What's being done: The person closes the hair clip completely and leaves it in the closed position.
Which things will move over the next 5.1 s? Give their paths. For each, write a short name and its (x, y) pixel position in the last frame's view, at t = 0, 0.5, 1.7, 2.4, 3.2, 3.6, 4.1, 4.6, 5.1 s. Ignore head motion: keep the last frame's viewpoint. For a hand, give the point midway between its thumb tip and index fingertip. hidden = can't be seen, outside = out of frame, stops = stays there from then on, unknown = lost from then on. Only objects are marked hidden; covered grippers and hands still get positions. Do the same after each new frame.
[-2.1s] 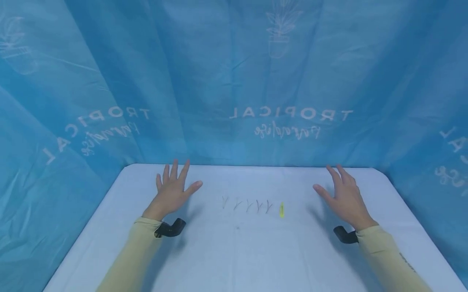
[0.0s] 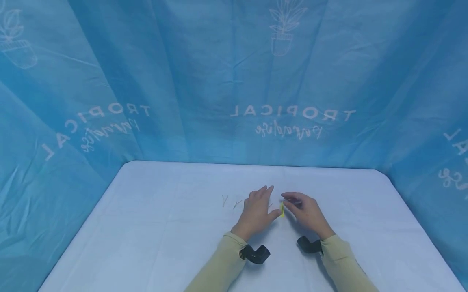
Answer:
yellow hair clip: (282, 210) (282, 210) (281, 210) (280, 209) (277, 204) stops
left hand: (276, 199) (281, 208) (281, 213) (280, 214) (272, 203) stops

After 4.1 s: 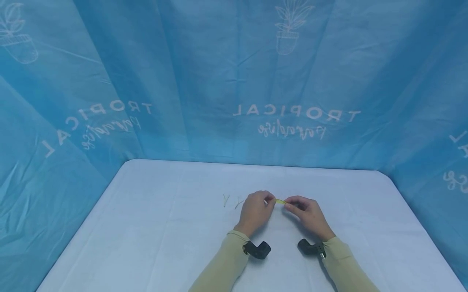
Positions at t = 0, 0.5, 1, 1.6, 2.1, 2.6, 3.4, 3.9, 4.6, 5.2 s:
left hand: (276, 200) (276, 201) (278, 202) (279, 203) (281, 203) (282, 203) (283, 204) (283, 205) stops

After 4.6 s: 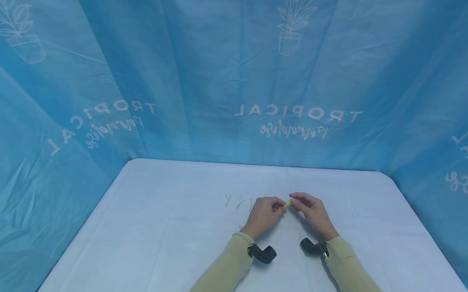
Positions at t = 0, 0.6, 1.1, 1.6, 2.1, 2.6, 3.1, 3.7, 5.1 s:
left hand: (287, 208) (286, 207) (288, 210) (289, 212) (290, 211) (289, 211) (285, 208) (269, 203) (270, 210)
right hand: (292, 198) (290, 199) (289, 200) (289, 201) (290, 201) (290, 202) (291, 200) (289, 198) (275, 200)

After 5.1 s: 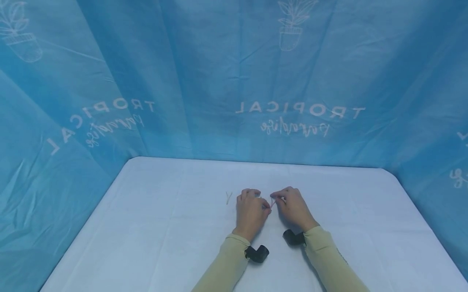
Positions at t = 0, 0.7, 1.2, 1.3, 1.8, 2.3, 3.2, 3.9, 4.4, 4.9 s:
pink hair clip: (272, 204) (271, 200) (270, 196) stops
left hand: (271, 208) (270, 202) (267, 199) (267, 198) stops

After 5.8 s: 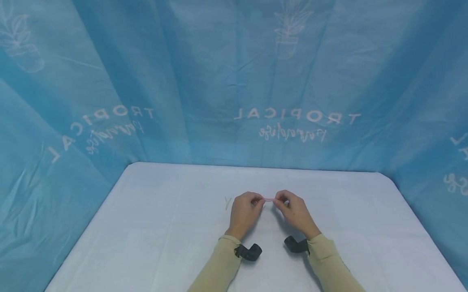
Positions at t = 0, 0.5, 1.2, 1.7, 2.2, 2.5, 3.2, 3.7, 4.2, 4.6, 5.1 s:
left hand: (264, 199) (265, 199) (264, 200) (264, 201) (263, 201) (264, 200) (268, 202) (270, 205) (272, 207) stops

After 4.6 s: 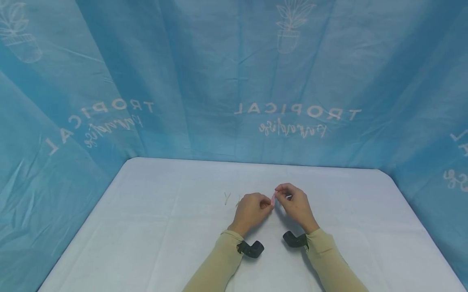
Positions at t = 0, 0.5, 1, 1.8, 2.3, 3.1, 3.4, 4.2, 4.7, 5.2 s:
left hand: (273, 204) (275, 205) (275, 208) (276, 208) (275, 208) (275, 207) (269, 203) (258, 204) (258, 209) (259, 211)
right hand: (277, 193) (278, 194) (278, 196) (280, 197) (282, 198) (283, 197) (282, 196) (270, 196) (266, 199) (264, 200)

